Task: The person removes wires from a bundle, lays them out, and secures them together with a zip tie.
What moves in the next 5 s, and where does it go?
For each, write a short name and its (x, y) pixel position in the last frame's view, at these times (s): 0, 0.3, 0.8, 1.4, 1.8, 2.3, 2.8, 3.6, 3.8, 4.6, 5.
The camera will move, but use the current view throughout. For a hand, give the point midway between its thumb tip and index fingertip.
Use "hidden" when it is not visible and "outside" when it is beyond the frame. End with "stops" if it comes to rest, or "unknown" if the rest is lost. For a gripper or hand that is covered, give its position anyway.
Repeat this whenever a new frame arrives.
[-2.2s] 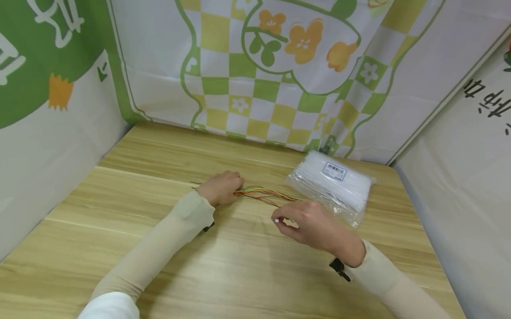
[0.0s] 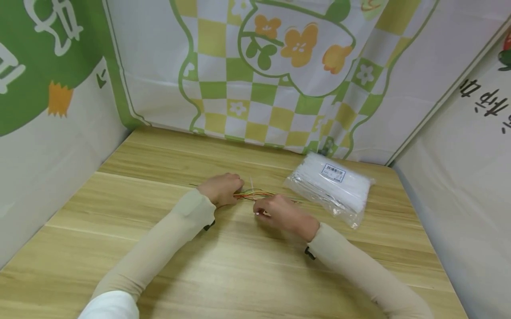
left hand: (231, 198) (234, 195) (232, 182) (238, 174) (239, 174) (244, 173) (248, 179) stops
right hand: (251, 213) (248, 215) (245, 213) (246, 213) (246, 213) (246, 213) (246, 212) (243, 218) (245, 207) (246, 177) (247, 172)

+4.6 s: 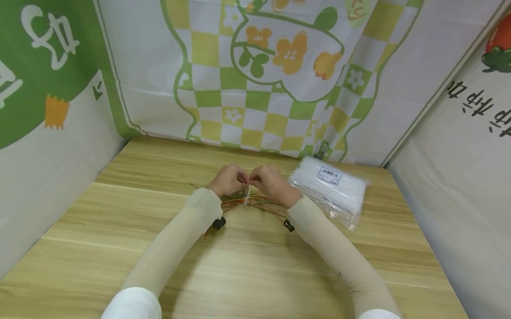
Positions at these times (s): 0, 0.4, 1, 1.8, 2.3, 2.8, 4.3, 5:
white zip tie: (247, 195) (248, 193) (247, 192) (251, 194) (250, 193) (250, 194) (250, 189) (252, 179)
left hand: (242, 186) (242, 185) (243, 185) (244, 178) (244, 180) (244, 182) (242, 195) (242, 199)
right hand: (242, 182) (243, 177) (241, 179) (243, 180) (245, 179) (246, 182) (240, 175) (246, 171)

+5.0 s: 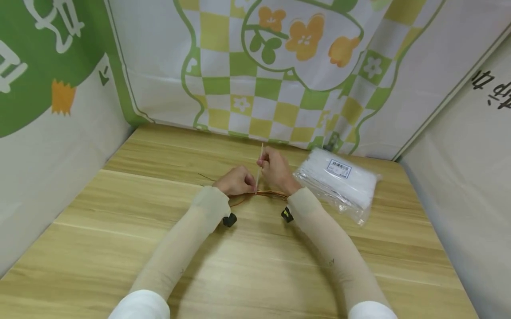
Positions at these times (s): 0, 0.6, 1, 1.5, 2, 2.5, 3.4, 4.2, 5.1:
bundle of colored wires: (256, 193) (255, 192) (255, 193) (253, 182) (256, 184) (254, 186) (249, 189) (251, 191) (257, 201)
white zip tie: (259, 171) (258, 169) (256, 167) (252, 159) (255, 175) (254, 180) (249, 183) (251, 185) (258, 189)
left hand: (250, 191) (249, 192) (248, 193) (241, 185) (243, 186) (240, 187) (216, 188) (203, 191) (206, 199)
right hand: (254, 163) (252, 159) (249, 161) (249, 183) (256, 187) (258, 192) (271, 194) (282, 200) (286, 206)

